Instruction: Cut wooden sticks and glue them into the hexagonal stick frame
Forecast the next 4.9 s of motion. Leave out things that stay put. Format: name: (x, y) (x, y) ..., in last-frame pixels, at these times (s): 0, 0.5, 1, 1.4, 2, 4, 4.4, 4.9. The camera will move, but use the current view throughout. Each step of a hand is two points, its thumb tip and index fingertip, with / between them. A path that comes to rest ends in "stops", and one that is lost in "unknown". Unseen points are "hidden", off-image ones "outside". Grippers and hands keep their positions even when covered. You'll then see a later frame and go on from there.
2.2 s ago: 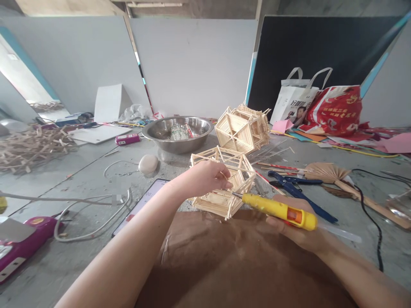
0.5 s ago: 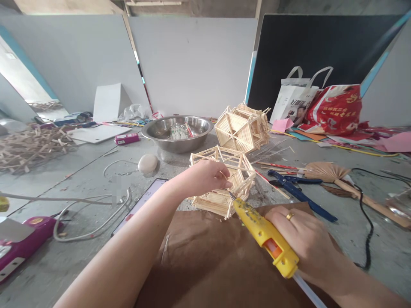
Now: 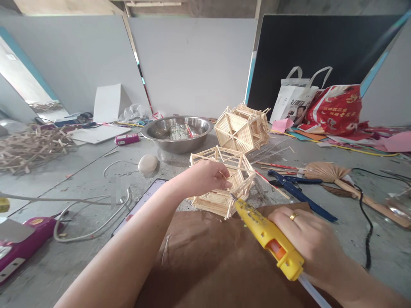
yellow hot glue gun: (270, 237) (274, 239) (266, 233) (277, 221) (301, 185) hidden (347, 185) (347, 185)
star-shaped wooden stick piece: (225, 188) (225, 189) (225, 189) (225, 189) (225, 188) (222, 180) stops
right hand: (275, 230)/(272, 234) (277, 230)/(275, 234) (269, 227)/(266, 226) (267, 226)/(269, 219) (284, 189)/(283, 190) unknown

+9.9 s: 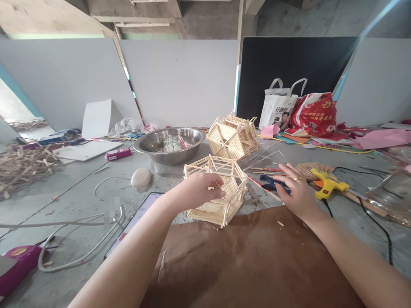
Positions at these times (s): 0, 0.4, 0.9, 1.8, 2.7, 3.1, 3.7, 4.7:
left hand: (224, 193)/(223, 187) (224, 193)/(223, 188) (225, 193)/(223, 188) (225, 193)/(223, 188) (225, 193)/(223, 188) (225, 193)/(223, 188) (223, 191)/(223, 187) (211, 191)/(225, 182)
right hand: (278, 183)/(273, 179) (278, 183)/(274, 179) (278, 184)/(272, 182) (276, 187)/(269, 186) (275, 187)/(269, 186) (276, 187)/(269, 186) (276, 187)/(269, 186) (231, 173)/(221, 167)

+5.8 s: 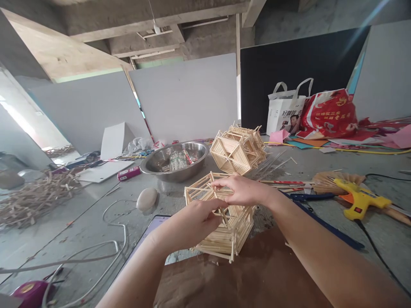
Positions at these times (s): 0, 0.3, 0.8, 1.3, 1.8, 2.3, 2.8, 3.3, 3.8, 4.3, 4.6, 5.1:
star-shaped wooden stick piece: (222, 213) (219, 197) (212, 193) (216, 193) stops
left hand: (218, 218)/(232, 214) (214, 205)/(223, 206) (207, 198)/(214, 191) (215, 204)/(221, 185) (216, 200)/(221, 190) (217, 200)/(222, 190) (215, 199)/(221, 192) (214, 199)/(220, 191) (214, 196)/(223, 192) (212, 203)/(226, 188) (215, 201)/(224, 188) (216, 200)/(225, 189)
right hand: (225, 199)/(208, 186) (224, 198)/(208, 195) (222, 202)/(209, 190) (223, 205)/(213, 187) (221, 201)/(211, 190) (222, 200)/(212, 191) (222, 199)/(213, 190) (224, 197)/(215, 191) stops

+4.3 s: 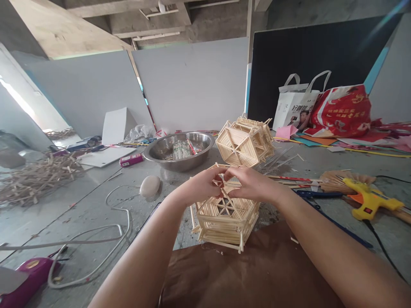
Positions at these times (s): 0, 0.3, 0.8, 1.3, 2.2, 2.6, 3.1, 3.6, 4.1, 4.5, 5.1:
right hand: (230, 193)/(223, 182) (232, 193)/(225, 181) (231, 192)/(223, 181) (233, 192)/(222, 182) (233, 192)/(220, 179) (233, 192)/(219, 179) (233, 191)/(222, 180) (238, 184)/(231, 171) (250, 170)/(246, 164) (250, 168)/(246, 163) (239, 175)/(230, 172)

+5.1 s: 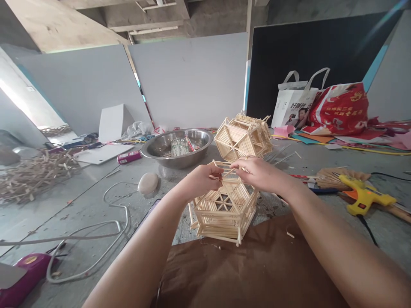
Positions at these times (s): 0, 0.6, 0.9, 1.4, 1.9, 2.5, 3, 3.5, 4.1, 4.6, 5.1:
left hand: (221, 185)/(227, 174) (220, 185)/(229, 174) (220, 185)/(232, 171) (218, 185)/(232, 173) (218, 180)/(230, 176) (222, 179)/(232, 172) (220, 179)/(230, 174) (221, 178)/(229, 173) (221, 177)/(230, 172) (218, 162)/(227, 170) (215, 157)/(228, 168)
right hand: (236, 171)/(228, 169) (230, 176)/(220, 164) (232, 179)/(217, 164) (233, 181)/(216, 167) (232, 180)/(218, 174) (234, 181)/(218, 174) (230, 186)/(217, 176) (228, 191)/(218, 176) (229, 192)/(215, 180) (231, 196)/(216, 188) (231, 197)/(215, 190)

